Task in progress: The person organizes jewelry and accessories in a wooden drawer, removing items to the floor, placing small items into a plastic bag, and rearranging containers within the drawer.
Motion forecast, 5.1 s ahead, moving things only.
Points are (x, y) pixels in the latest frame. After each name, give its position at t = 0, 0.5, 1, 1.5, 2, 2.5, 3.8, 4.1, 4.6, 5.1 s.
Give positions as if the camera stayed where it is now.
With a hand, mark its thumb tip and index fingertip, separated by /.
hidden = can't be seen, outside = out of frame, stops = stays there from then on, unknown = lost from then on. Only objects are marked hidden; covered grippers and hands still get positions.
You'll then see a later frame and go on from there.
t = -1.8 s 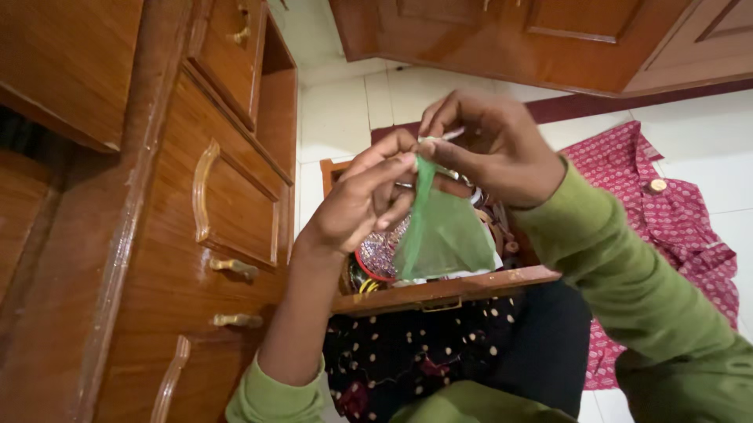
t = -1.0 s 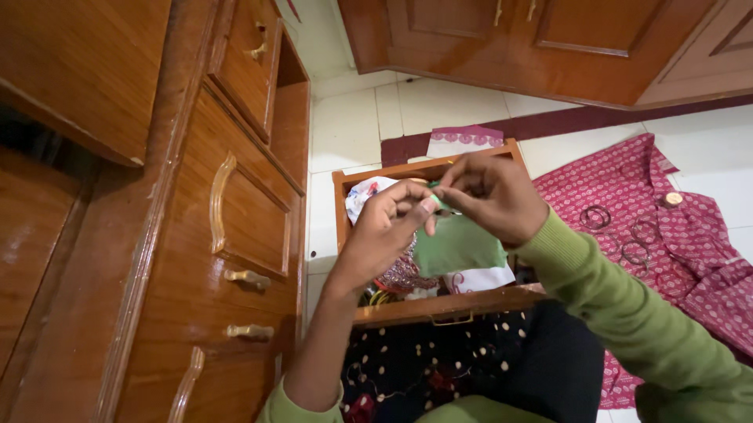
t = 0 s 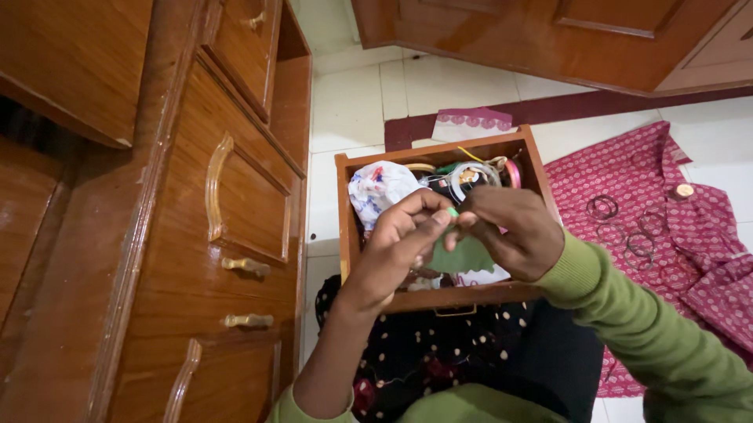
green plastic bag: (459, 249) (463, 243) (459, 233) (429, 238) (389, 257) (390, 260) (385, 263) stops
thin dark bangle: hidden hidden hidden hidden hidden hidden (650, 262) (637, 277) (625, 289) (622, 286)
left hand: (447, 220)/(455, 220) (429, 216)/(442, 230) (386, 219)/(398, 236) (361, 229)/(370, 236) (349, 244)/(352, 247) (386, 269)/(390, 262) (385, 290)/(397, 279) (368, 282)/(354, 278) (331, 290)/(324, 294) (321, 288)/(320, 295)
right hand: (462, 221)/(468, 229) (513, 173)/(511, 176) (526, 162)/(521, 190) (498, 181)/(493, 202) (429, 213)/(430, 220) (410, 238)/(412, 238) (439, 278)/(439, 267) (649, 227)/(650, 226) (619, 289)/(625, 283) (613, 294)/(620, 291)

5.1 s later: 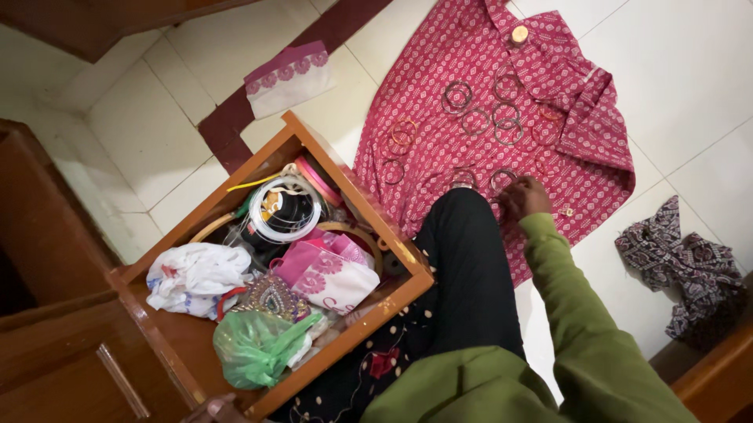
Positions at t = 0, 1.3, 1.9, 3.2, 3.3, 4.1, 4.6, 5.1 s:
thin dark bangle: (504, 182) (314, 165) (315, 184) hidden hidden hidden hidden hidden
left hand: (224, 383)/(232, 385) (218, 406)/(233, 410) (219, 415)/(233, 419) (222, 406)/(235, 410) (224, 405)/(236, 409) (239, 414)/(244, 415) (221, 397)/(236, 402) (220, 398)/(233, 400)
right hand: (500, 192)/(505, 185) (340, 148)/(345, 146) (336, 172)/(349, 173) (356, 233)/(347, 164) (353, 235)/(318, 180) (459, 126)/(452, 121) (503, 180)/(501, 174) (493, 196)/(503, 183)

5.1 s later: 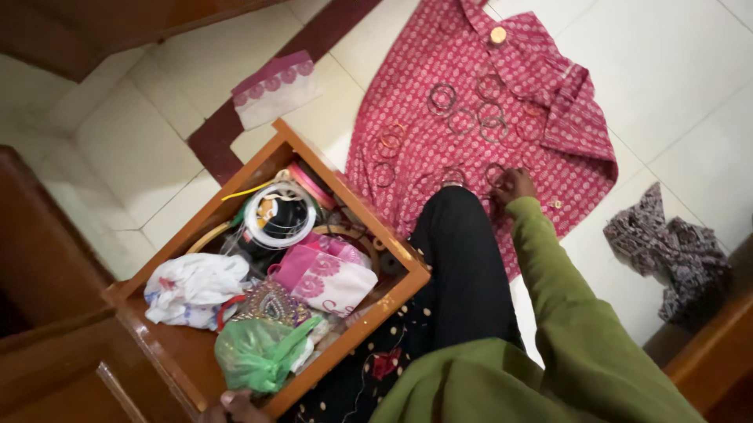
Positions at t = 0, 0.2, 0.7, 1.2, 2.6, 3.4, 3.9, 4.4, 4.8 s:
thin dark bangle: (497, 176) (502, 174) (491, 159) (393, 69) hidden hidden hidden hidden hidden
right hand: (488, 186)/(497, 173) (495, 175)/(502, 168) (493, 150)/(500, 146) (413, 80)/(417, 71) (293, 201)/(272, 196) (307, 209)/(270, 180) (474, 127)/(475, 112) (486, 211)/(488, 206) (488, 207)/(490, 205)

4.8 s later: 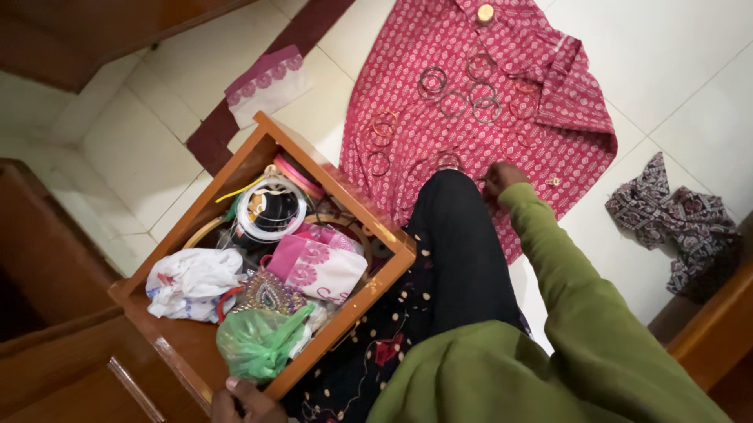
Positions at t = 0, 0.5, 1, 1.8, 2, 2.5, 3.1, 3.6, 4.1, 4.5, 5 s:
thin dark bangle: (486, 188) (475, 181) (408, 107) hidden hidden hidden hidden hidden hidden hidden hidden
right hand: (488, 181)/(490, 179) (478, 172)/(479, 165) (437, 100)/(438, 93) (256, 165)/(253, 161) (259, 180)/(258, 175) (272, 188)/(266, 181) (277, 190)/(262, 188) (279, 200)/(274, 192) (278, 199)/(288, 188) (286, 165)/(251, 173) (411, 74)/(407, 84)

